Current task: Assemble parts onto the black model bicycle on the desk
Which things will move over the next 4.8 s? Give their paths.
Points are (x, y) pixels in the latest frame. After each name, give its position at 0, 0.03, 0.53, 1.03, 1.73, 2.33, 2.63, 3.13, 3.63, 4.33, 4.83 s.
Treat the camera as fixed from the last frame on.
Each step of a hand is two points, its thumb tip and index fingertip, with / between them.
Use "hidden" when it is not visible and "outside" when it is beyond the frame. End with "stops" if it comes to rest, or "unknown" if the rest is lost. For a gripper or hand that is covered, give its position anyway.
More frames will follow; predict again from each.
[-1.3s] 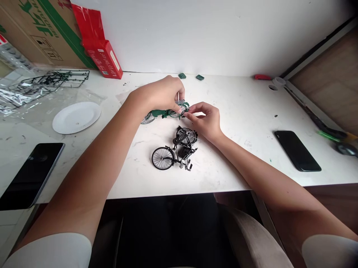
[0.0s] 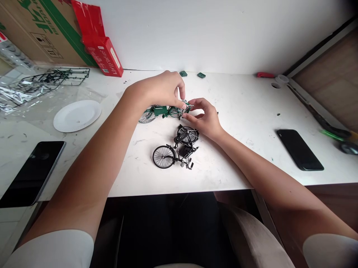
green model bicycle: (164, 112) (164, 112) (164, 111) (164, 110) (164, 110) (164, 109) (166, 109) (165, 107) (174, 102) (216, 85) (226, 84)
left hand: (185, 109)/(182, 101) (185, 109)/(182, 101) (191, 103)/(182, 99) (202, 59)/(185, 79) (141, 114)/(148, 103) (153, 113)/(148, 111) (152, 113)/(150, 109) (152, 110)/(150, 106) (161, 107)/(158, 104) (203, 88)/(204, 87) (214, 84)/(215, 83)
right hand: (182, 116)/(188, 104) (182, 116)/(188, 104) (181, 117)/(189, 103) (200, 98)/(191, 101) (188, 111)/(187, 100) (187, 112)/(188, 105) (187, 112)/(189, 104) (187, 112)/(187, 105) (196, 102)/(196, 98) (237, 90)/(235, 84) (243, 89)/(244, 83)

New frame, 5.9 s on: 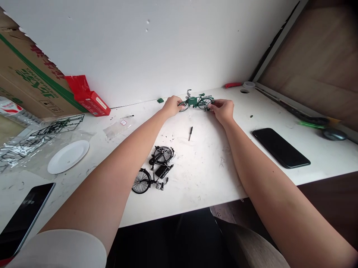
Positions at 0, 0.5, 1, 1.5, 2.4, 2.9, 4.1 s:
green model bicycle: (195, 102) (193, 104) (195, 105) (193, 106) stops
right hand: (206, 104)/(210, 104) (205, 105)/(209, 109) (206, 106)/(210, 107) (204, 108)/(210, 108) (202, 109)/(205, 109) stops

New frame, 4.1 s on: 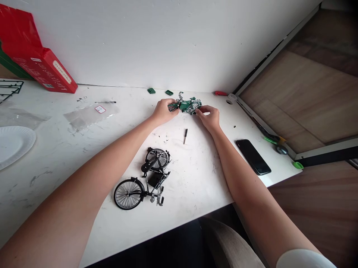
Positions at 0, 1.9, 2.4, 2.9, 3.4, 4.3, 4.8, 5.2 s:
black model bicycle: (149, 179) (149, 179) (154, 176) (154, 164) (145, 141) (143, 137) (144, 134) (141, 129)
left hand: (179, 110)/(179, 106) (147, 180)/(155, 145) (161, 209)/(176, 158) (160, 189)/(166, 145) (139, 143)/(149, 134) (140, 150)/(144, 132) (134, 155)/(136, 131) (128, 139)/(130, 137)

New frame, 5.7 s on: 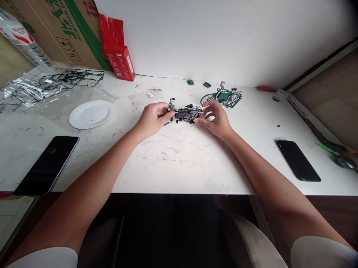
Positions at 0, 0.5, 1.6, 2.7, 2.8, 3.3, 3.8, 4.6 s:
black model bicycle: (182, 114) (181, 113) (181, 113) (216, 108) (218, 106) (231, 107) (226, 108) (227, 106)
left hand: (175, 113)/(175, 112) (176, 114)/(173, 110) (177, 112)/(174, 109) (212, 108)/(204, 106) (218, 108)/(209, 106) (225, 106)/(222, 103) (216, 109)/(215, 106) (213, 111)/(219, 106)
right hand: (194, 121)/(202, 107) (194, 118)/(201, 108) (195, 117)/(197, 108) (224, 112)/(228, 106) (227, 112)/(232, 106) (239, 114)/(242, 108) (238, 114)/(239, 108) (237, 112)/(239, 105)

